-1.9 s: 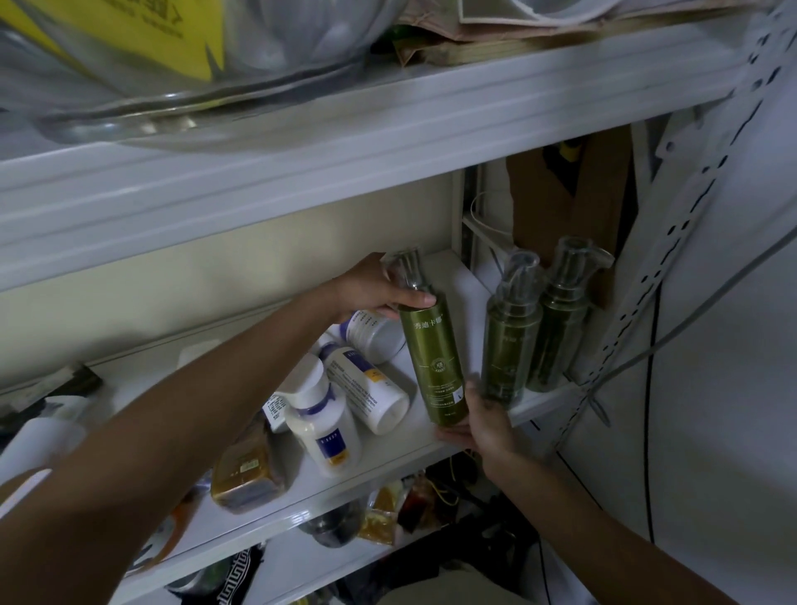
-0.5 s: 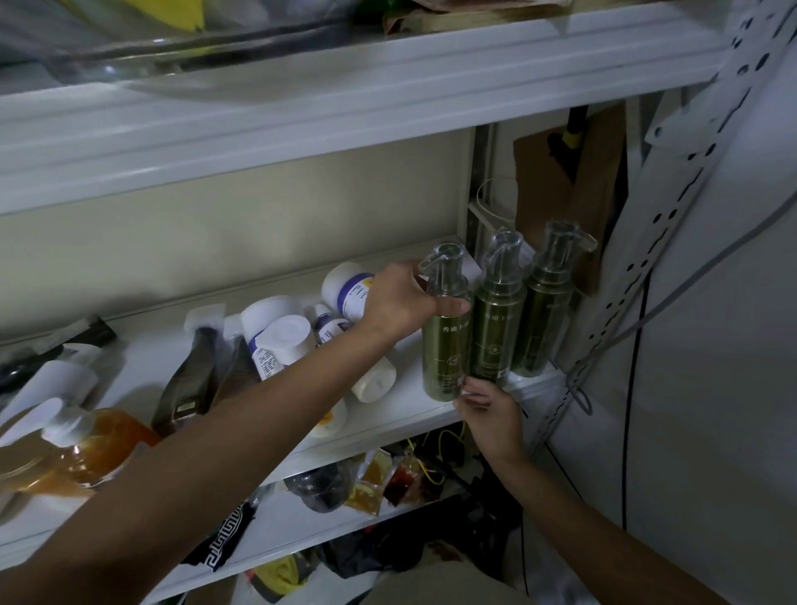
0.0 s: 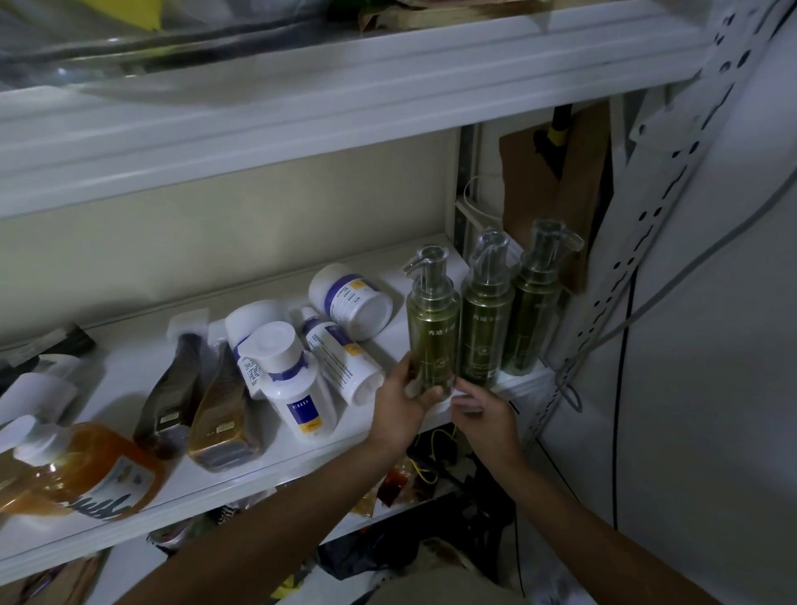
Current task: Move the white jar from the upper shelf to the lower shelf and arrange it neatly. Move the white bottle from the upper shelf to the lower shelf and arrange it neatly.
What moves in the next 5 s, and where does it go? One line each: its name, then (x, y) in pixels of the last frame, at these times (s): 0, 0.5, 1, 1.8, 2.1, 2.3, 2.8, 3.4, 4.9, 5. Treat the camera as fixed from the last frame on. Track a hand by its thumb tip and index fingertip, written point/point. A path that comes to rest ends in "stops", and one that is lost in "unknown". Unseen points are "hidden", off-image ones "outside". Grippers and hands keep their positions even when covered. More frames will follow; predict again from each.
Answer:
white pump bottle with blue label: (342, 359) (342, 359) (342, 359) (342, 359) (342, 359) (342, 359) (335, 354) (326, 367) (375, 361) (376, 362)
left hand: (439, 389)/(429, 351) (438, 385)/(427, 353) (440, 387)/(425, 350) (430, 389)/(423, 357) (361, 419)/(372, 412) (352, 421)/(359, 422) (316, 419)/(331, 418) (350, 381)/(336, 378) (389, 407)/(361, 364) (389, 406)/(362, 365)
right hand: (452, 409)/(451, 377) (458, 408)/(449, 377) (458, 417)/(457, 380) (467, 419)/(454, 395) (401, 427)/(388, 419) (367, 392)/(363, 384) (347, 367)/(367, 378) (326, 420)/(354, 397) (404, 421)/(402, 388) (404, 419)/(400, 387)

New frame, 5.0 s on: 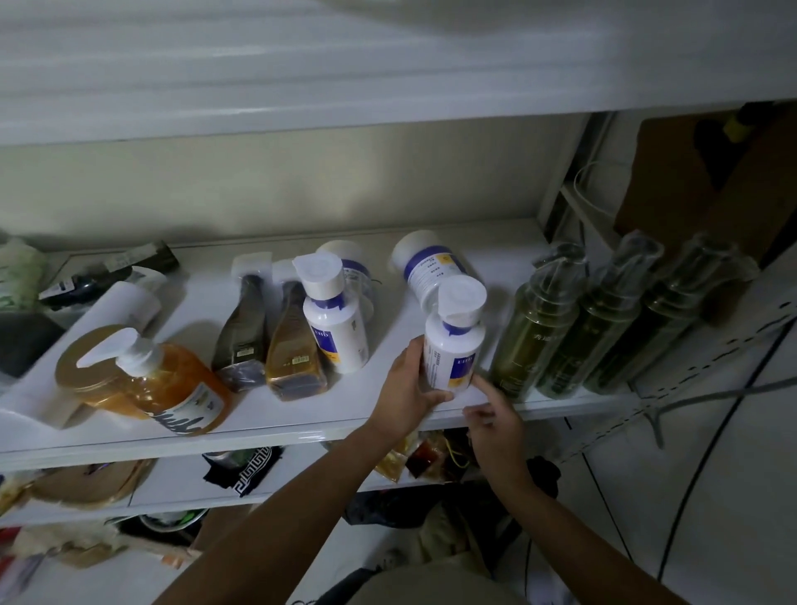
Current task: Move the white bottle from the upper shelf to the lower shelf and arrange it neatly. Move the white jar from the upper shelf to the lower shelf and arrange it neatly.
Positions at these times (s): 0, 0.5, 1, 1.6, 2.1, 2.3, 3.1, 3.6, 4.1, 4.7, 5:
white pump bottle with blue label: (452, 346) (463, 347) (471, 349) (475, 349) (472, 348) stops
white jar with blue band: (430, 266) (430, 266) (430, 266) (430, 266) (430, 266) (430, 266) (430, 266) (412, 268) (405, 291) (396, 307) (391, 316)
left hand: (456, 393)/(435, 345) (462, 396)/(442, 347) (469, 401)/(449, 349) (471, 401)/(453, 345) (470, 400)/(449, 344) (468, 401)/(450, 344) (358, 364)/(374, 337) (358, 364)/(374, 327) (358, 384)/(370, 340) (370, 374)/(376, 350) (363, 359)/(368, 336)
right hand: (468, 409)/(469, 376) (476, 413)/(471, 381) (483, 417)/(480, 384) (489, 423)/(483, 383) (484, 420)/(483, 381) (481, 420)/(481, 380) (405, 315)/(400, 289) (400, 285)/(442, 269) (381, 308)/(432, 293) (374, 343)/(419, 322) (390, 362)/(412, 344)

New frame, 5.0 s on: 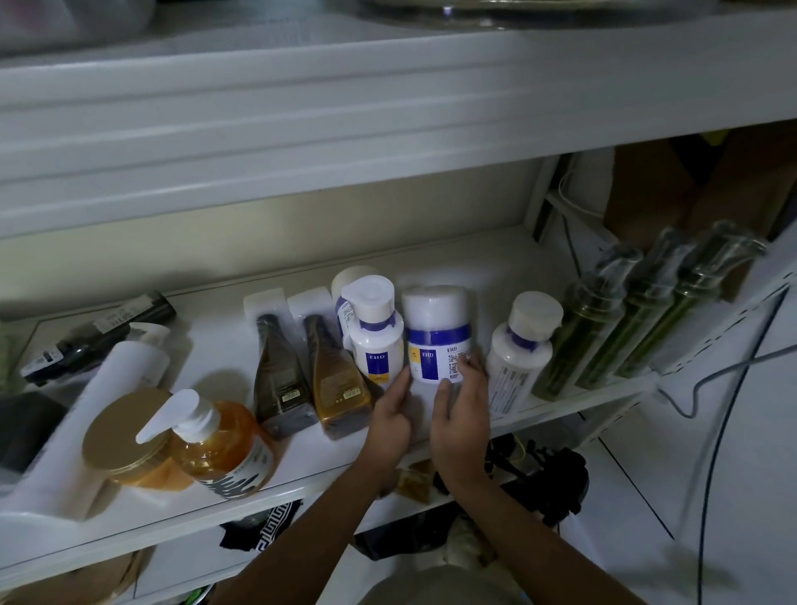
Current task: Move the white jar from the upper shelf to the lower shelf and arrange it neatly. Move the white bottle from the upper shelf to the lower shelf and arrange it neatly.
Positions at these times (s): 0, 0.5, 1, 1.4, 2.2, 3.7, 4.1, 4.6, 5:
white jar with blue band: (437, 334) (442, 362) (439, 375) (442, 376) (452, 380) stops
white pump bottle with blue label: (376, 337) (376, 337) (376, 337) (376, 337) (376, 337) (376, 337) (376, 337) (378, 339) (386, 363)
left hand: (417, 382)/(411, 358) (405, 426)/(410, 387) (411, 435)/(403, 387) (430, 432)/(410, 394) (462, 425)/(421, 387) (395, 425)/(388, 389) (335, 410)/(330, 385) (383, 396)/(362, 351) (393, 407)/(372, 364)
right hand: (446, 380)/(459, 359) (459, 417)/(457, 404) (472, 430)/(467, 399) (495, 426)/(499, 408) (493, 413)/(527, 386) (480, 421)/(476, 404) (356, 326)/(371, 270) (356, 326)/(360, 285) (369, 353)/(365, 304)

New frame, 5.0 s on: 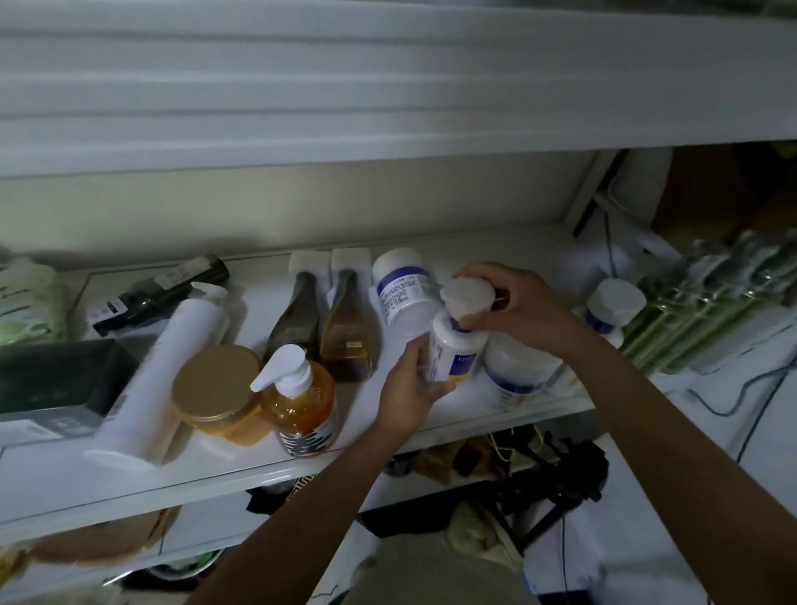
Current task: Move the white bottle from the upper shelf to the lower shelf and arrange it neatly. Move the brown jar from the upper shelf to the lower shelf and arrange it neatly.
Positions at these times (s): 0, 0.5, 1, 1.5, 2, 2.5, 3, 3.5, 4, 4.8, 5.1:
white pump bottle with blue label: (457, 339) (465, 359) (470, 366) stops
white jar with blue band: (406, 289) (406, 289) (406, 289) (406, 289) (406, 291) (405, 295) (391, 278) (392, 303) (389, 323) (393, 364) (396, 366)
left hand: (456, 383)/(435, 341) (465, 404)/(436, 358) (468, 413)/(440, 365) (416, 378)/(411, 343) (409, 357)/(399, 326) (418, 336)/(414, 323) (393, 317)/(400, 310) (356, 331)/(395, 331) (368, 348)/(397, 345) (372, 387)/(382, 387) (373, 391)/(383, 390)
right hand: (457, 326)/(455, 280) (467, 346)/(461, 295) (475, 355)/(468, 302) (483, 277)/(456, 242) (435, 270)/(412, 250) (430, 269)/(402, 251) (412, 262)/(379, 231) (406, 279)/(385, 244) (383, 314)/(363, 263) (382, 367)/(360, 307) (389, 375)/(367, 312)

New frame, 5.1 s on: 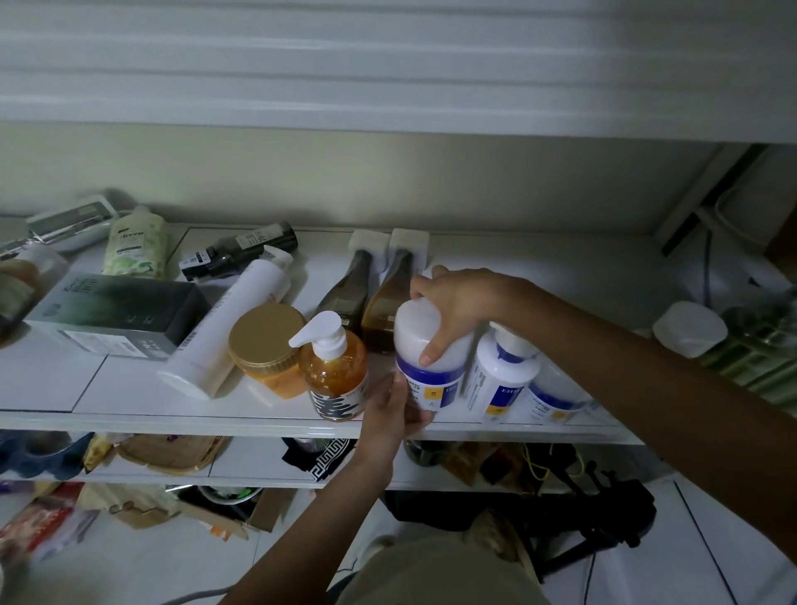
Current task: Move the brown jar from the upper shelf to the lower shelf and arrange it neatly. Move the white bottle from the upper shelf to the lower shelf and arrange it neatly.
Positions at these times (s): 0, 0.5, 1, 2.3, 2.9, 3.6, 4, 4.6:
orange pump bottle: (334, 371) (334, 371) (334, 371) (334, 371) (327, 374) (358, 367) stops
left hand: (403, 373)/(414, 374) (422, 396)/(411, 374) (440, 407)/(403, 370) (328, 432)/(351, 419) (264, 378)/(257, 314) (272, 381)/(259, 312) (259, 394)/(252, 323) (257, 397)/(249, 320)
right hand: (418, 359)/(410, 296) (415, 374)/(407, 312) (411, 382)/(401, 317) (333, 373)/(360, 288) (284, 398)/(349, 356) (326, 400)/(378, 363) (330, 403)/(376, 374) (342, 403)/(383, 389)

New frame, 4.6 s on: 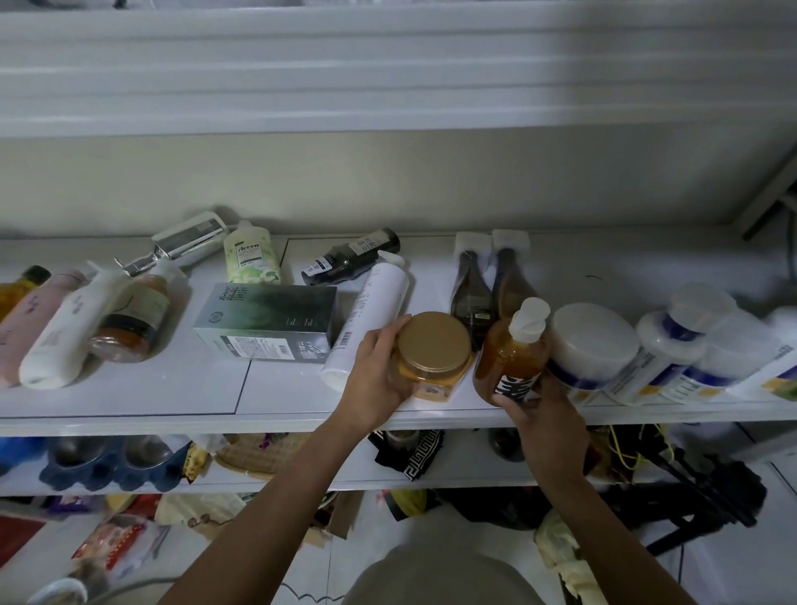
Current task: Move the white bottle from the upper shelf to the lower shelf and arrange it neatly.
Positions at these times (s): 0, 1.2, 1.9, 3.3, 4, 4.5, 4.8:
tall white pump bottle: (369, 318) (369, 318) (369, 318) (357, 319) (327, 319) (330, 323) (377, 323)
left hand: (421, 390)/(408, 319) (434, 390)/(418, 338) (432, 390)/(409, 328) (341, 371)/(348, 368) (338, 377)/(341, 337) (334, 370)/(341, 327) (358, 380)/(354, 313)
right hand: (496, 394)/(529, 379) (466, 385)/(471, 364) (464, 396)/(468, 384) (342, 368)/(353, 362) (318, 397)/(359, 358) (316, 413)/(351, 347) (334, 390)/(371, 343)

